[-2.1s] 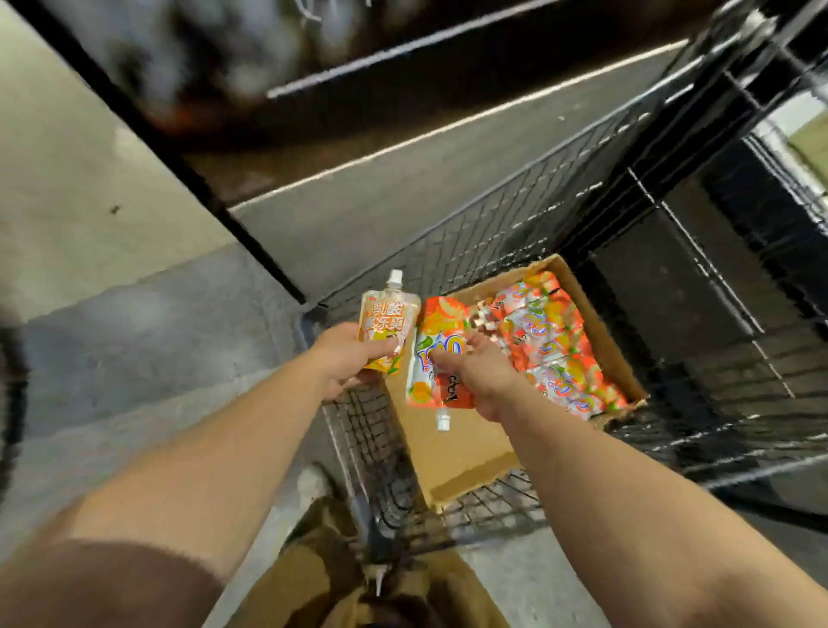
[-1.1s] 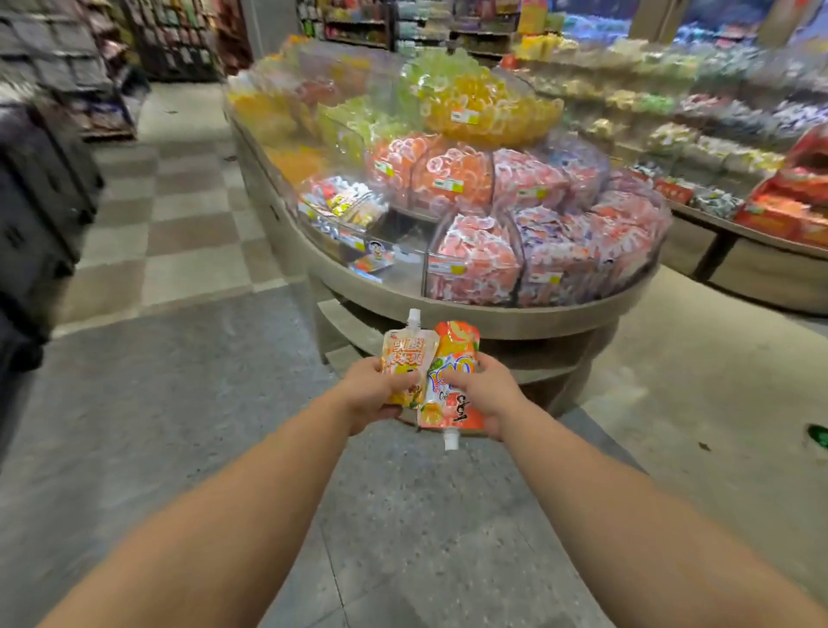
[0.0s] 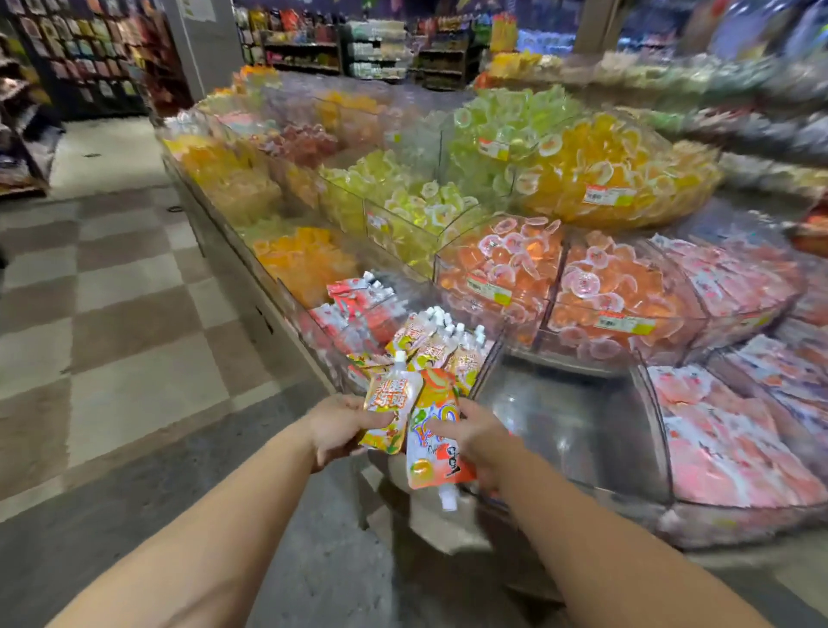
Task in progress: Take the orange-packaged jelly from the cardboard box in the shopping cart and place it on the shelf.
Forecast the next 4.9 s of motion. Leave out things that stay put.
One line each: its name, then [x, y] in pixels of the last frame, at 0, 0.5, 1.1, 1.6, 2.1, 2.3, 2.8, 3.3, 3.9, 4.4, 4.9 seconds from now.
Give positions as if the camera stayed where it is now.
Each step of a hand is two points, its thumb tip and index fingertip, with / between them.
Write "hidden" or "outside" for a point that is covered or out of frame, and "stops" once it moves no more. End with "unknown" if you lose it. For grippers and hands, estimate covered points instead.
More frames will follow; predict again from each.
yellow and white jelly pouch: [389, 409] [464, 360] stops
orange jelly pouch: [437, 431] [534, 375] [519, 376] [529, 379] [542, 395] [566, 425] [542, 401] [550, 447] [539, 476] [533, 470] [537, 466]
left hand: [391, 425]/[385, 426] [462, 370]/[440, 360] [462, 376]/[444, 366] [470, 354]/[454, 352] [538, 376]/[546, 339] [548, 411]/[562, 382] [538, 425]/[517, 420] [520, 456]/[516, 425] [514, 467]/[517, 431] [521, 467]/[519, 433] [567, 423]/[561, 402]
right hand: [423, 430]/[426, 419] [526, 372]/[529, 364] [510, 375]/[516, 370] [518, 377]/[527, 374] [534, 395]/[536, 383] [555, 425]/[550, 410] [568, 378]/[580, 356] [551, 446]/[549, 435] [540, 471]/[538, 472] [543, 484]/[543, 481] [579, 431]/[587, 415]

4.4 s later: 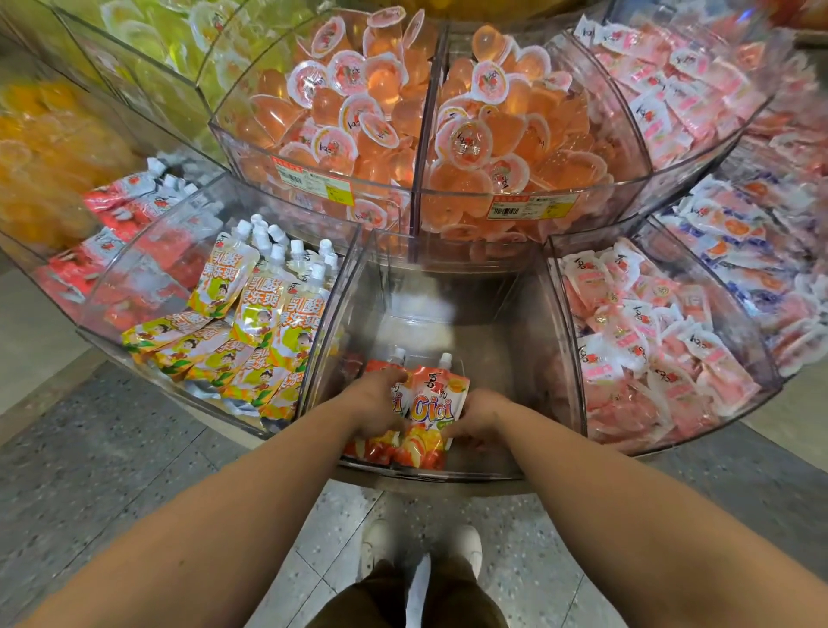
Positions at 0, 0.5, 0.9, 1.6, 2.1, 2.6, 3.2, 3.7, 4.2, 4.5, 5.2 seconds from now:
orange jelly pouch: [379, 414] [383, 436] stops
left hand: [410, 428]/[408, 373] [456, 380]/[449, 342] outside unknown
right hand: [441, 434]/[443, 421] [469, 400]/[482, 363] outside unknown

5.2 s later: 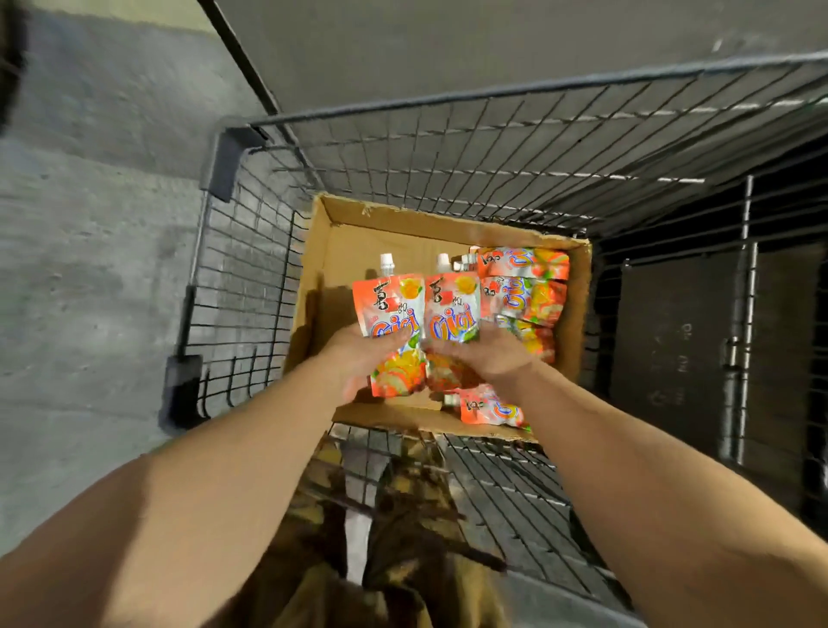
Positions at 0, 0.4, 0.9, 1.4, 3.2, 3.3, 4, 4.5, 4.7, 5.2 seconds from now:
orange jelly pouch: [393, 334] [69, 311] outside outside outside outside outside outside outside outside
orange jelly pouch: [453, 329] [96, 308] hidden hidden outside outside outside outside stops
left hand: [414, 332]/[405, 328] [110, 317]/[117, 292] outside outside outside outside outside outside outside outside
right hand: [425, 344]/[434, 337] [143, 309]/[154, 283] outside outside outside outside outside outside outside outside

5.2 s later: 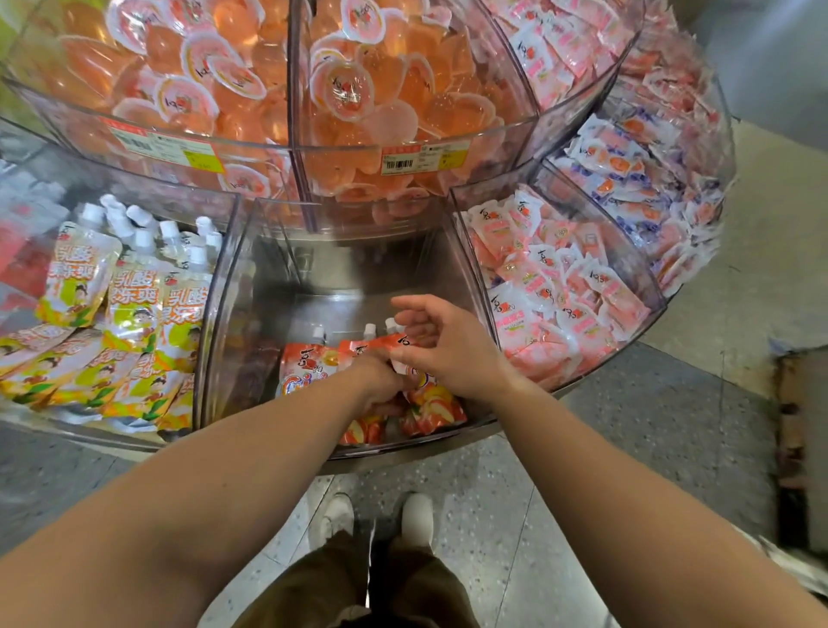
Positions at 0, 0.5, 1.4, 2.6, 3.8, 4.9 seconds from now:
left hand: [421, 378]/[410, 367] [353, 433]/[374, 360] [360, 428]/[389, 387] [596, 377]/[572, 307] outside outside
right hand: [390, 352]/[391, 298] [399, 380]/[385, 338] [423, 405]/[408, 362] [641, 413]/[683, 346] outside outside

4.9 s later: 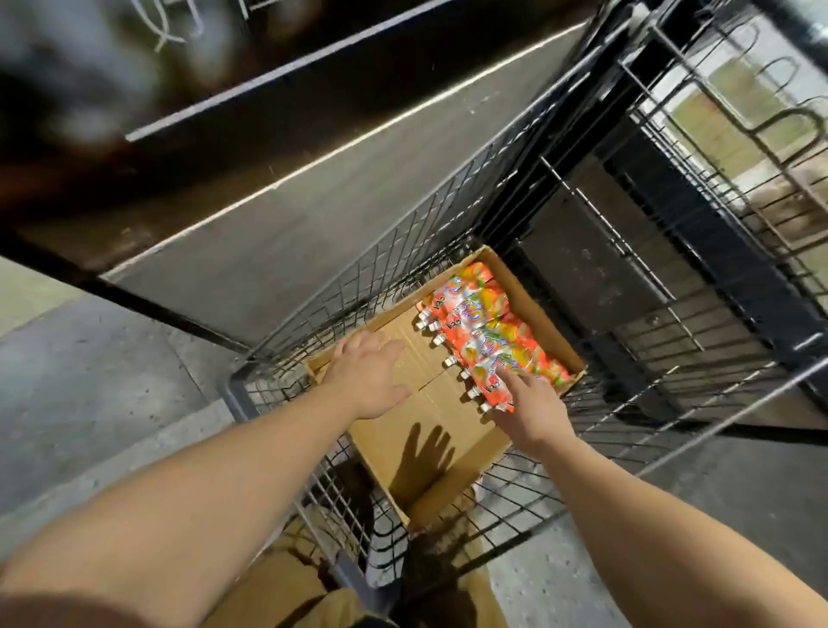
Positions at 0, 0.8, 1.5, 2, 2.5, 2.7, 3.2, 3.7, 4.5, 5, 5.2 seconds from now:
orange jelly pouch: hidden [504, 373] [449, 408] [453, 420] [431, 445] [311, 590] hidden hidden hidden hidden hidden
orange jelly pouch: hidden hidden [523, 381] [527, 377] [479, 406] [364, 521] hidden hidden hidden hidden hidden
left hand: [414, 383]/[403, 334] [476, 407]/[446, 383] [454, 400]/[438, 390] [462, 409]/[439, 401] [439, 424]/[420, 413] [309, 560]/[301, 542] unknown
right hand: [488, 409]/[498, 365] [517, 369]/[500, 350] [520, 397]/[500, 378] [528, 394]/[526, 374] [463, 424]/[462, 418] [356, 568]/[333, 545] unknown

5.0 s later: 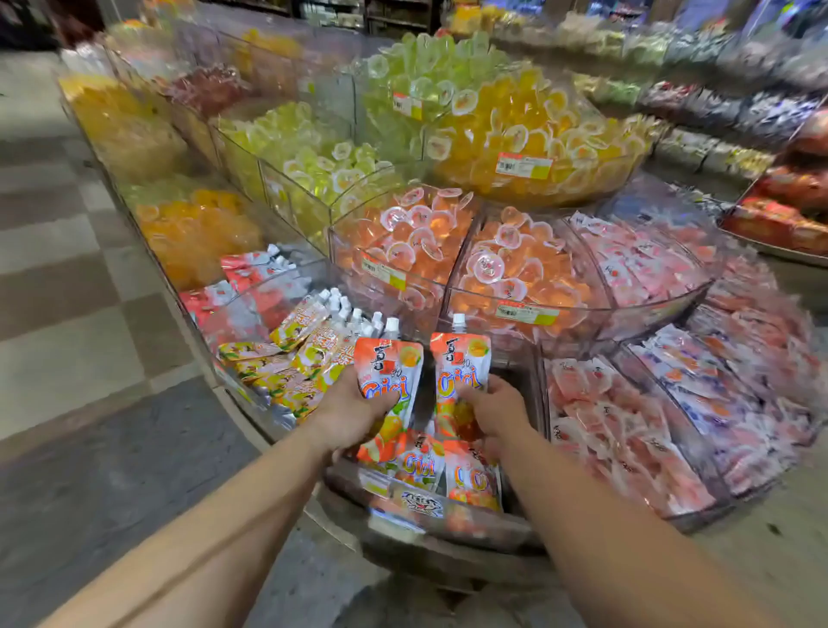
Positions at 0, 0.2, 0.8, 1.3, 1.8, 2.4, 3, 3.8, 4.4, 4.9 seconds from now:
orange jelly pouch: [387, 398] [397, 412] [395, 428] [394, 430] [397, 430] [395, 435] [394, 437] [442, 417] [446, 445] [441, 442]
orange jelly pouch: [459, 386] [454, 398] [416, 391] [419, 384] [416, 398] [429, 405] [416, 404] [406, 411] [407, 424] [403, 419]
left hand: [396, 393]/[388, 390] [403, 408]/[403, 397] [408, 426]/[400, 419] [407, 422]/[393, 417] [412, 428]/[404, 420] [410, 434]/[403, 427] [410, 434]/[405, 428] [435, 414]/[441, 408] [401, 457]/[414, 427] [414, 451]/[428, 430]
right hand: [451, 385]/[454, 385] [451, 395]/[451, 393] [413, 406]/[409, 402] [420, 382]/[416, 382] [414, 417]/[413, 413] [424, 401]/[426, 403] [420, 418]/[413, 419] [455, 425]/[454, 420] [452, 437]/[461, 441] [451, 446]/[466, 433]

